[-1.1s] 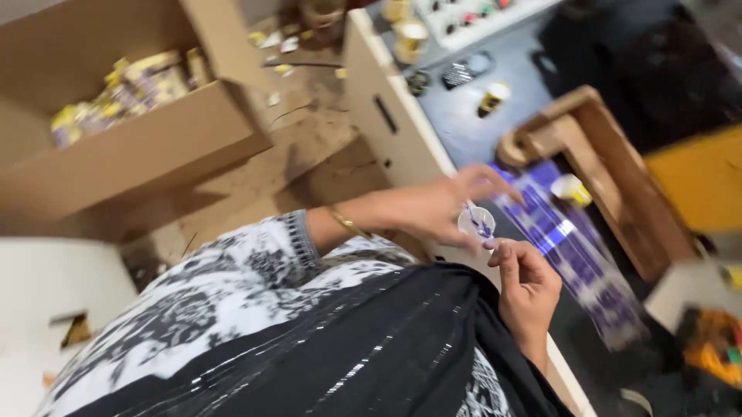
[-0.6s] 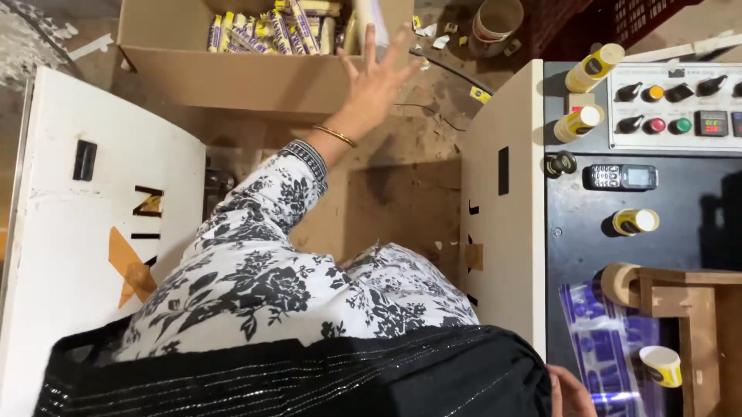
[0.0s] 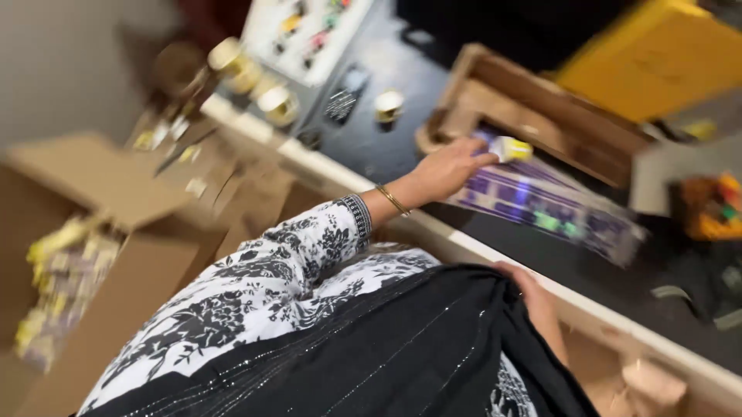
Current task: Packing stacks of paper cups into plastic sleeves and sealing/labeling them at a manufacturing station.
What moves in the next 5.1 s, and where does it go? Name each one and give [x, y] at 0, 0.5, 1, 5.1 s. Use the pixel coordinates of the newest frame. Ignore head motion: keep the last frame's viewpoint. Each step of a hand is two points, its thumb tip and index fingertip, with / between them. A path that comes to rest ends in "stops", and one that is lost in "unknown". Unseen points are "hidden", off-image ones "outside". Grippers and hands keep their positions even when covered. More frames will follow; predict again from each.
left hand: [474, 177]/[498, 167] [511, 128]/[514, 123] [508, 108]/[519, 103] [515, 147]/[571, 138]

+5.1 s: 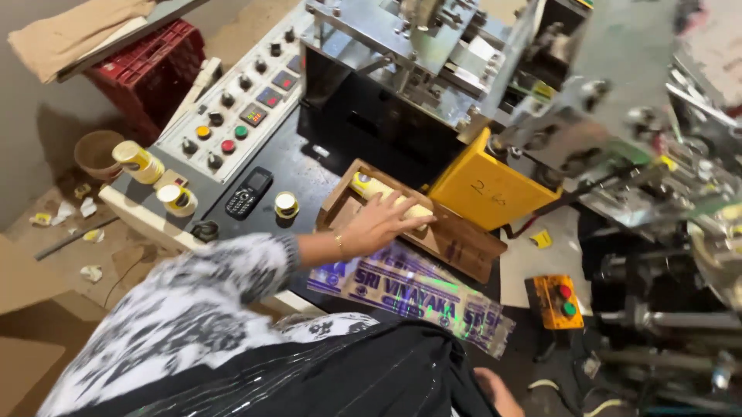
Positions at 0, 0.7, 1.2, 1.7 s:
left hand: [392, 228]/[432, 218] [396, 267]/[404, 258] [403, 287]/[410, 281] [406, 296]/[414, 291]
right hand: [477, 388]/[482, 371] [641, 368]/[630, 355] unknown

